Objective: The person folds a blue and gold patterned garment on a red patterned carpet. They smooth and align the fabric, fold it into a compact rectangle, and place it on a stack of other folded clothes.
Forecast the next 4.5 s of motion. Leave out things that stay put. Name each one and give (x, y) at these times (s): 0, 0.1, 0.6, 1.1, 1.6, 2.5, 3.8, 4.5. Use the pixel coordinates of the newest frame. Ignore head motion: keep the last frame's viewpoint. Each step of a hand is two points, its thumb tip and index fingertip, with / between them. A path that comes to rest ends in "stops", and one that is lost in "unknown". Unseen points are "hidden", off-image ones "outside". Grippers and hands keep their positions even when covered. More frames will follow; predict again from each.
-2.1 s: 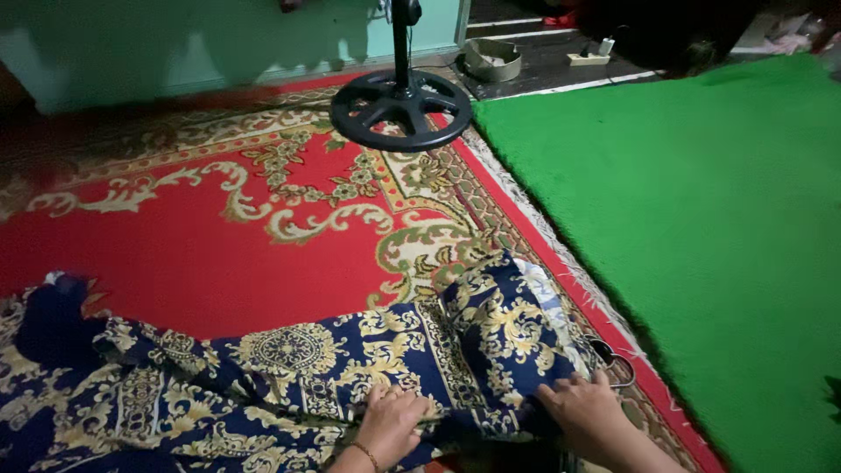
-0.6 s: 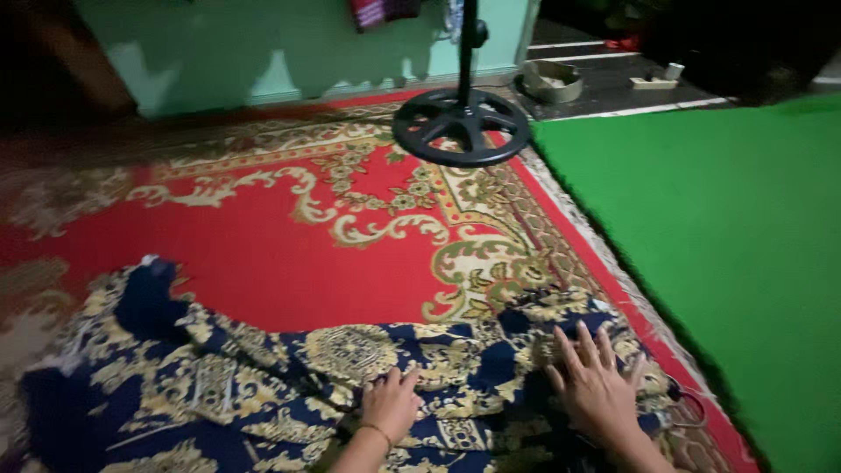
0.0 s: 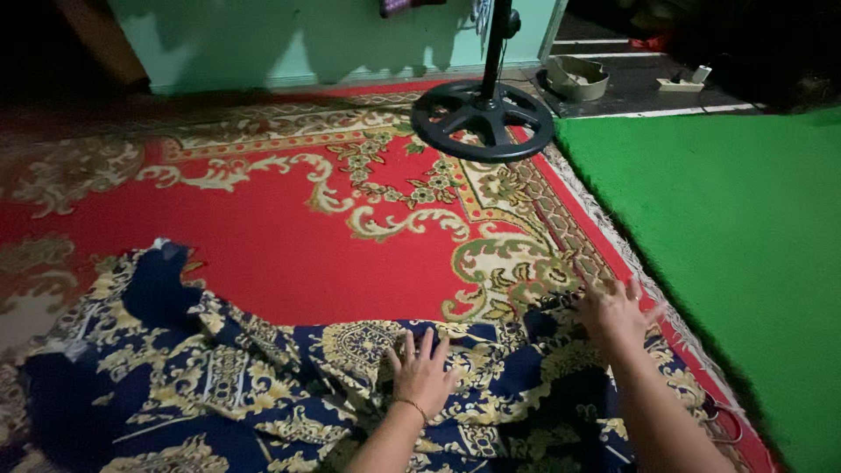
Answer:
blue and gold patterned garment: (361, 388) (360, 388) (363, 391) (350, 397) (286, 388) (283, 375) (296, 375) (265, 388)
left hand: (458, 372)/(444, 340) (464, 372)/(448, 338) (453, 364)/(439, 346) (263, 321)/(268, 318) (97, 309)/(102, 310) (68, 335)/(76, 328) (85, 338)/(70, 333) outside
right hand: (583, 301)/(594, 284) (598, 295)/(606, 284) (550, 346)/(567, 315) (404, 373)/(404, 343) (281, 328)/(295, 323) (182, 400)/(154, 392) (186, 360)/(196, 322) (190, 334)/(198, 326)

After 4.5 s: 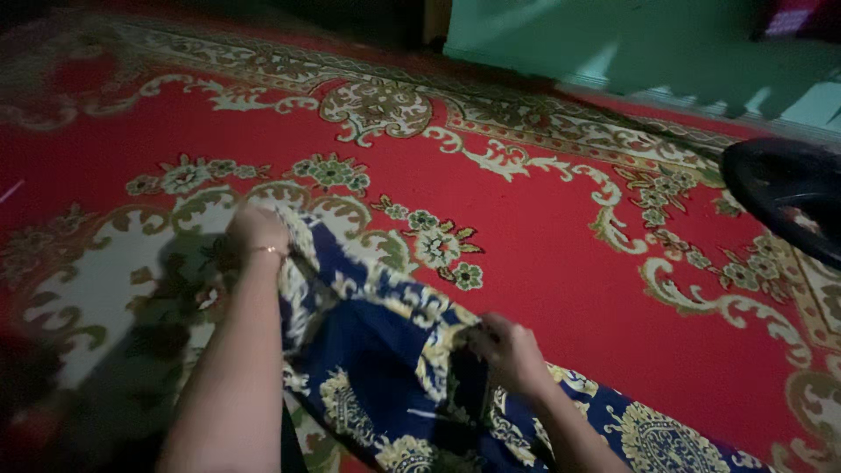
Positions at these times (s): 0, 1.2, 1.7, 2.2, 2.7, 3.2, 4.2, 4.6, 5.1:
blue and gold patterned garment: (513, 427) (558, 426) (542, 435) (580, 459) outside outside outside outside outside
left hand: (276, 217)/(271, 216) (306, 273)/(302, 263) (372, 276)/(372, 266) (447, 336)/(440, 316) (494, 406)/(481, 378) (543, 439)/(554, 429) outside/(581, 464) outside outside
right hand: (474, 337)/(476, 329) (467, 362)/(469, 346) (579, 405)/(584, 384) (636, 419)/(644, 409) outside outside outside outside outside

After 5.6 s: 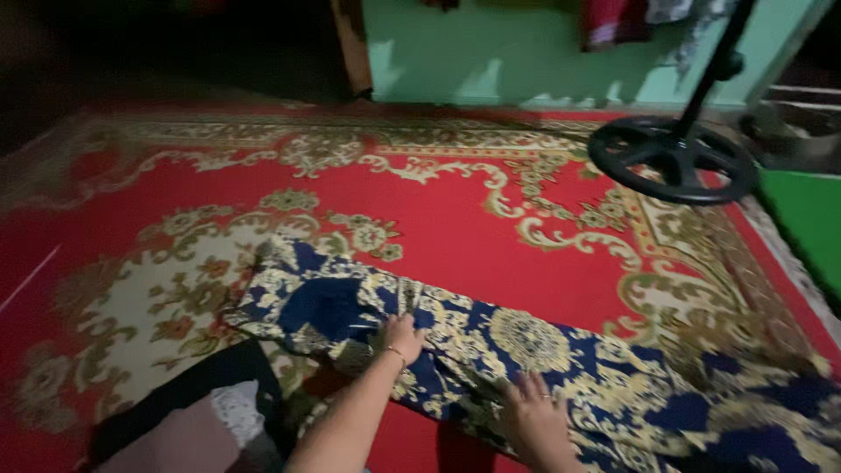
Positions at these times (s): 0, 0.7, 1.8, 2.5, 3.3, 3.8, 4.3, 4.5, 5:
blue and gold patterned garment: (506, 368) (491, 355) (614, 398) (595, 404) (490, 378) (479, 377) (465, 371) (466, 369) (473, 370)
left hand: (423, 330)/(411, 321) (282, 316)/(287, 344) (599, 399)/(603, 346) (472, 353)/(467, 348) (377, 340)/(362, 308) (514, 414)/(525, 375) (517, 401)/(525, 391) (507, 408)/(524, 385) (524, 424)/(532, 404)
right hand: (510, 415)/(508, 381) (377, 422)/(380, 382) (676, 397)/(639, 374) (645, 420)/(637, 419) (530, 393)/(518, 392) (540, 409)/(536, 398) (647, 434)/(637, 417) (659, 430)/(654, 422) (584, 381)/(587, 373)

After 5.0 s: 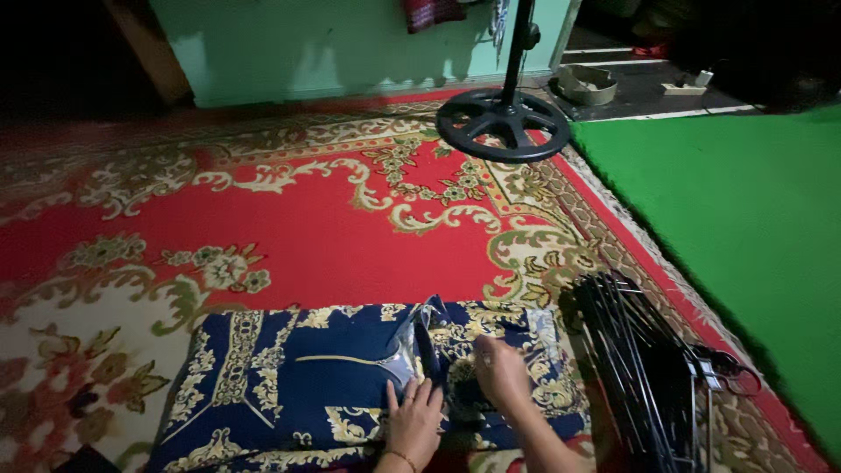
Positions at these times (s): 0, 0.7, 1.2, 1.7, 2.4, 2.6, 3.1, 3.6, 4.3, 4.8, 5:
blue and gold patterned garment: (372, 381) (382, 382) (389, 385) (395, 387) (395, 385) (394, 387) (392, 385) (394, 386) (392, 385) (416, 375) (409, 380)
left hand: (433, 415)/(437, 392) (501, 422)/(488, 382) (518, 454)/(517, 420) (423, 357)/(412, 335) stops
right hand: (477, 352)/(478, 343) (495, 298)/(486, 294) (502, 347)/(509, 341) (517, 334)/(524, 323) (502, 298)/(502, 289) (492, 304)/(497, 299) (458, 373)/(471, 368) (481, 356)/(489, 359) (518, 410)/(522, 417) (353, 359)/(364, 326) (442, 335)/(469, 305)

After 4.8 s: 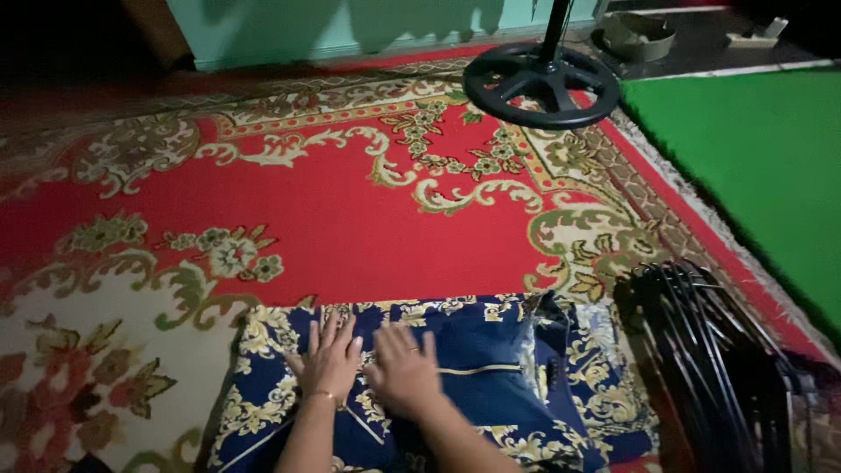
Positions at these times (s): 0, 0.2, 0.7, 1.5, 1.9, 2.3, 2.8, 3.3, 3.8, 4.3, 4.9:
blue and gold patterned garment: (438, 384) (430, 389) (430, 392) (426, 386) (444, 393) (434, 403) (414, 391) (421, 395) (415, 393) (411, 390) (422, 391)
left hand: (356, 340)/(350, 315) (338, 335)/(324, 309) (352, 389)/(342, 350) (324, 385)/(313, 355) (298, 376)/(292, 347) (310, 381)/(298, 356) (372, 412)/(343, 379) (382, 419)/(346, 384) (410, 412)/(381, 370) (453, 457)/(455, 440) (458, 460)/(447, 412)
right hand: (368, 366)/(380, 328) (467, 339)/(497, 306) (391, 352)/(400, 324) (436, 382)/(468, 354) (361, 356)/(382, 316) (476, 345)/(506, 321) (477, 413)/(493, 370) outside/(403, 424) (565, 470)/(563, 415) (581, 426)/(581, 409) (512, 431)/(514, 385)

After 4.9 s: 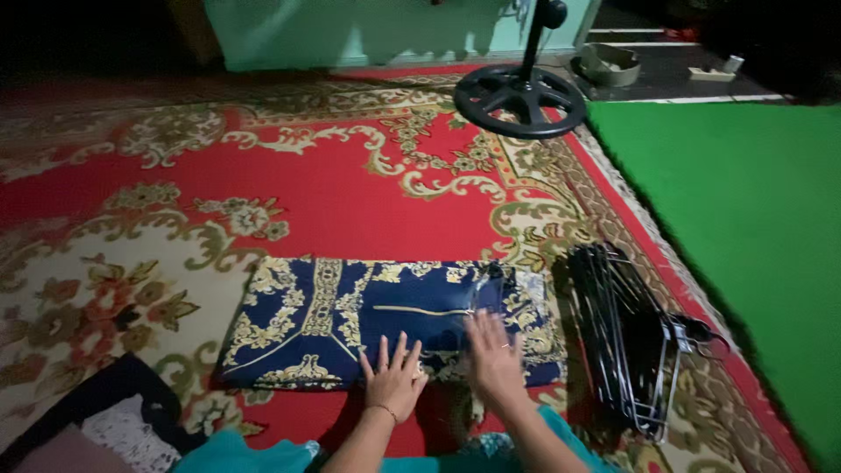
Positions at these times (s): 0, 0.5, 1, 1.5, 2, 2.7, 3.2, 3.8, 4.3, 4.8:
blue and gold patterned garment: (398, 323) (398, 319) (409, 325) (434, 319) (448, 328) (450, 323) (452, 326) (436, 323) (429, 328) (439, 239)
left hand: (423, 377)/(418, 342) (343, 321)/(347, 322) (276, 334)/(247, 322) (388, 290)/(374, 265) (429, 349)/(428, 334) (396, 334)/(378, 308) (372, 337)/(353, 334) (347, 295)/(352, 301) (377, 280)/(384, 276) (354, 235)/(362, 228)
right hand: (468, 357)/(471, 320) (449, 359)/(462, 329) (354, 344)/(365, 312) (456, 298)/(446, 296) (436, 335)/(437, 324) (444, 343)/(453, 312) (388, 344)/(412, 309) (434, 334)/(428, 336) (490, 297)/(480, 298) (523, 257)/(498, 246)

